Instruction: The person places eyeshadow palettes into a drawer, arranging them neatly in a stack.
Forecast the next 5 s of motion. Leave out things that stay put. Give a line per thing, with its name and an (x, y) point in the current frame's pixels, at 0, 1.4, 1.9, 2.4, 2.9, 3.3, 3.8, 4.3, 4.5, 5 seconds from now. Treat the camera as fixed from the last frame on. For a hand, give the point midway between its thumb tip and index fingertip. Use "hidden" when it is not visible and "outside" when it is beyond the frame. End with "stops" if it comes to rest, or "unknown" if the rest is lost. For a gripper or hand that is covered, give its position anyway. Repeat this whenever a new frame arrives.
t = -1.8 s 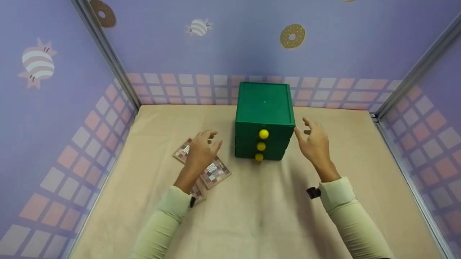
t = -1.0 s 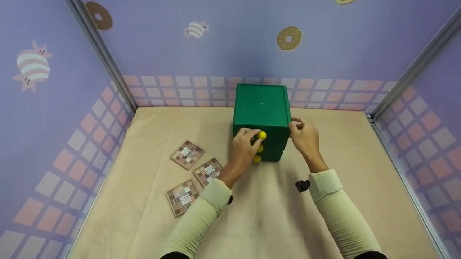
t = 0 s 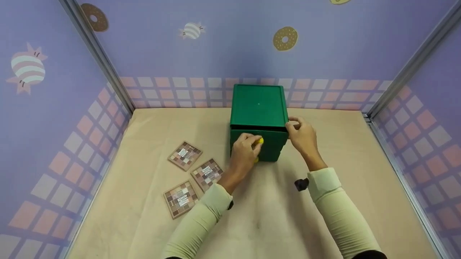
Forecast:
green drawer with yellow knob: (260, 137) (259, 151) stops
square eyeshadow palette: (181, 199) (181, 199) (181, 199) (181, 199) (183, 198) (184, 199) (184, 196) (183, 171) (189, 161) (218, 142)
left hand: (259, 138) (258, 168) (227, 159) (193, 181) (183, 198) (179, 200) (180, 196) (181, 171) (188, 160) (213, 142)

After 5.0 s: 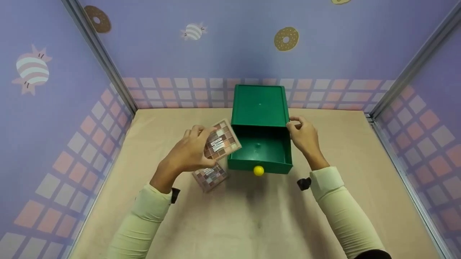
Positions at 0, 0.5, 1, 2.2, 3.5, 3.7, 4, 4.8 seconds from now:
square eyeshadow palette: (219, 142) (244, 144) (253, 146) (250, 150) stops
left hand: (214, 142) (237, 144) (249, 147) (221, 133) (211, 173) (211, 175) stops

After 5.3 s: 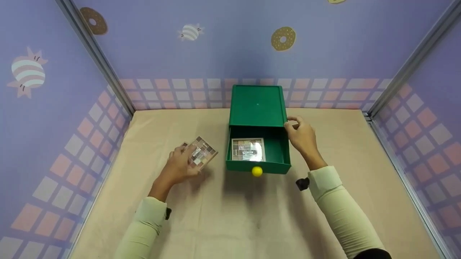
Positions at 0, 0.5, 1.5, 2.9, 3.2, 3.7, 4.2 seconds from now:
square eyeshadow palette: (199, 154) (206, 138) (247, 144) (249, 150) stops
left hand: (195, 155) (204, 141) (239, 147) (222, 134) (200, 133) (188, 146) (186, 155)

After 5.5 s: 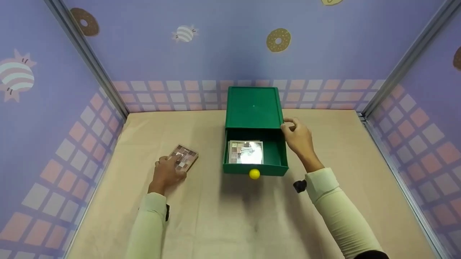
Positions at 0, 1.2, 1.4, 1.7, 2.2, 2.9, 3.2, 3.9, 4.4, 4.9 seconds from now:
square eyeshadow palette: (181, 160) (222, 135) (234, 140) (244, 146) (248, 149) stops
left hand: (179, 161) (216, 143) (224, 146) (232, 150) (237, 149) (236, 144) (237, 148) (258, 174) (260, 168) unknown

